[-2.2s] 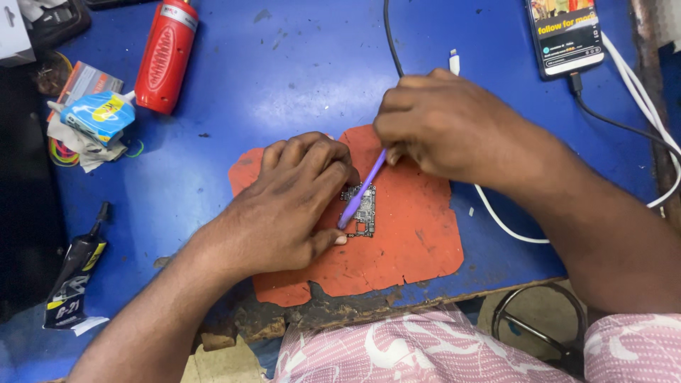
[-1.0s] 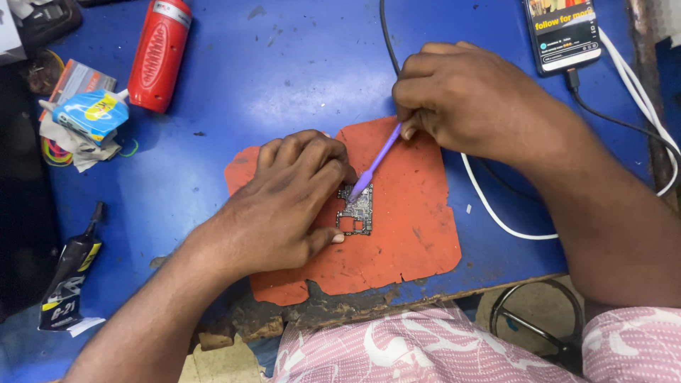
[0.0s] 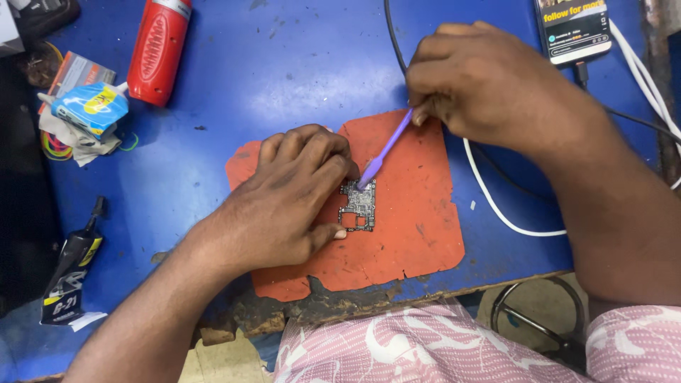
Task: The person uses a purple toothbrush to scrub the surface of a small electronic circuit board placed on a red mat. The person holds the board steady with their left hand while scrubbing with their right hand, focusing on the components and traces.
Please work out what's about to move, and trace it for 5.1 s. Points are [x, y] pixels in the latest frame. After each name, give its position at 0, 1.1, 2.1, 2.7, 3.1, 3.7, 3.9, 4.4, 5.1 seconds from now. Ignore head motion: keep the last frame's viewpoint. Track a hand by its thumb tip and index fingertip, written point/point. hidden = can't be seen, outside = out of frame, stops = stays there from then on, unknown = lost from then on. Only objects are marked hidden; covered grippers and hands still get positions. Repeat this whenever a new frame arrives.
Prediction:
purple toothbrush: [388, 147] [375, 167] [379, 165] [392, 155] [384, 164] [390, 152] [373, 184] [391, 148] [388, 150]
right hand: [421, 110]/[423, 105] [419, 137]/[409, 127] [424, 132]/[413, 127] [417, 123]/[420, 114] [418, 137]/[414, 125] [419, 120]/[422, 113] [410, 153]/[407, 149] [419, 114]/[423, 107] [419, 117]/[419, 109]

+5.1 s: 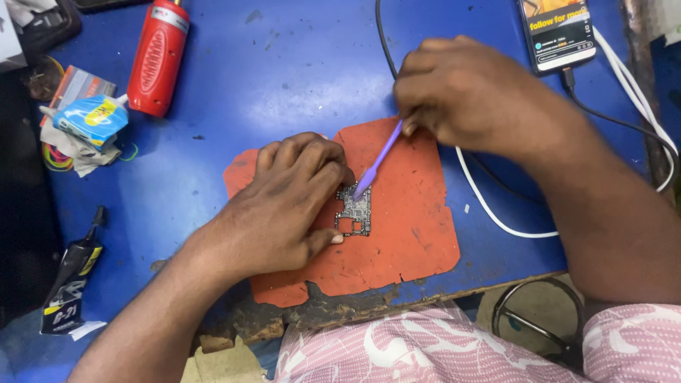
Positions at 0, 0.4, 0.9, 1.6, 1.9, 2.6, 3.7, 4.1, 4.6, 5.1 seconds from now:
purple toothbrush: [382, 155] [373, 167] [376, 169] [376, 166] [376, 165] [378, 162] [381, 155] [376, 162] stops
right hand: [411, 122]/[411, 115] [408, 135]/[403, 129] [405, 143]/[405, 134] [407, 132]/[405, 124] [404, 137]/[405, 130] [402, 133]/[409, 122] [411, 123]/[413, 114] [408, 138]/[407, 128] [406, 135]/[403, 130] [406, 132]/[402, 122]

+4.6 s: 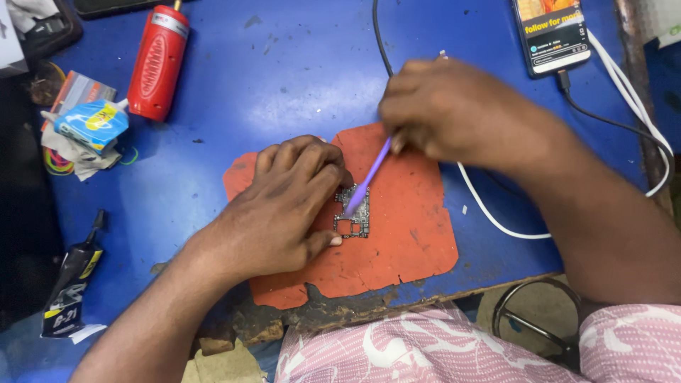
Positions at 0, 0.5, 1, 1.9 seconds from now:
right hand: [404, 138]/[400, 133] [404, 134]/[399, 125] [404, 155]/[402, 145] [408, 155]/[398, 145]

